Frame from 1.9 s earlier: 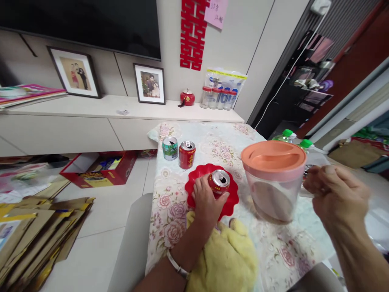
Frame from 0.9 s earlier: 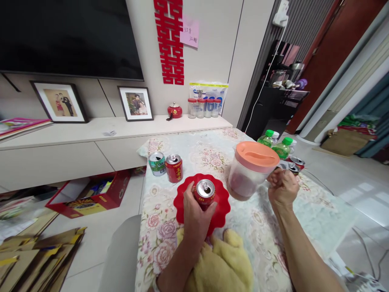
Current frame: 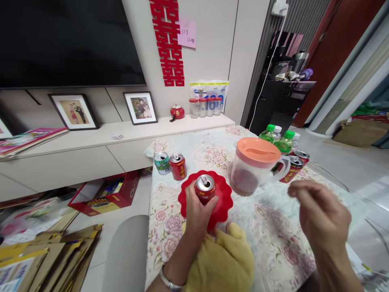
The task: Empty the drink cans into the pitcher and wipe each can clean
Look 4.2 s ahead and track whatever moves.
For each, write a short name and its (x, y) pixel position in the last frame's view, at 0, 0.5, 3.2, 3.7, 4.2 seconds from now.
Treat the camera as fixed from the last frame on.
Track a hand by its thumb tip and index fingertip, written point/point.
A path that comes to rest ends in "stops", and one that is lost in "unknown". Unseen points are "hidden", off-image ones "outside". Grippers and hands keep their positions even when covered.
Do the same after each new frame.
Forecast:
red drink can: (205, 190) (209, 191) (219, 191) (217, 196) (207, 195)
yellow cloth: (224, 261) (216, 259) (242, 213) (234, 210) (226, 219)
left hand: (213, 195)/(199, 182) (218, 197)/(203, 180) (236, 199)/(210, 176) (229, 204)/(209, 187) (219, 204)/(198, 183)
right hand: (297, 188)/(299, 186) (222, 265)/(226, 271) (239, 206)/(234, 187) (241, 204)/(230, 188) (232, 194)/(213, 195)

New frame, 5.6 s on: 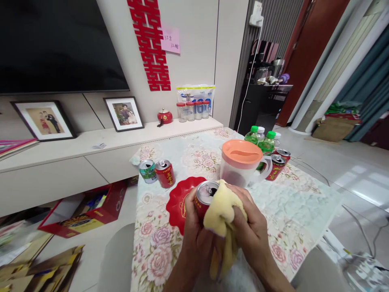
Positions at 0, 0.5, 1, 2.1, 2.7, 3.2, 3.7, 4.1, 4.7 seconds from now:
red drink can: (207, 202) (192, 198) (207, 201) (204, 203) (201, 204) (212, 209) (203, 211) (197, 206) (197, 203)
yellow cloth: (224, 223) (215, 232) (226, 220) (223, 217) (221, 230) (228, 227) (225, 228) (219, 230) (216, 227)
left hand: (217, 212)/(202, 189) (200, 202)/(183, 188) (206, 208)/(197, 188) (208, 208)/(197, 188) (207, 208)/(191, 193) (221, 219)/(209, 190) (213, 220)/(197, 193) (206, 215)/(185, 190) (206, 209)/(186, 189)
right hand: (229, 206)/(223, 187) (216, 212)/(209, 193) (233, 211)/(230, 185) (214, 231)/(224, 193) (217, 219)/(214, 194) (230, 222)/(226, 193) (226, 203)/(214, 194) (221, 200)/(204, 199) (213, 217)/(208, 204)

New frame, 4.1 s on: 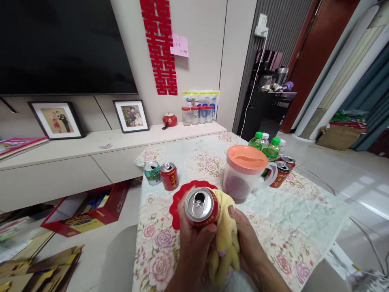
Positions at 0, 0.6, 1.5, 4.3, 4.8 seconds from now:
red drink can: (202, 210) (201, 206) (214, 214) (211, 196) (201, 196)
left hand: (212, 219)/(190, 193) (212, 213)/(191, 192) (221, 222)/(206, 196) (217, 209)/(216, 184) (212, 204)/(207, 187)
right hand: (227, 205)/(208, 202) (218, 222)/(213, 208) (234, 209)/(222, 197) unknown

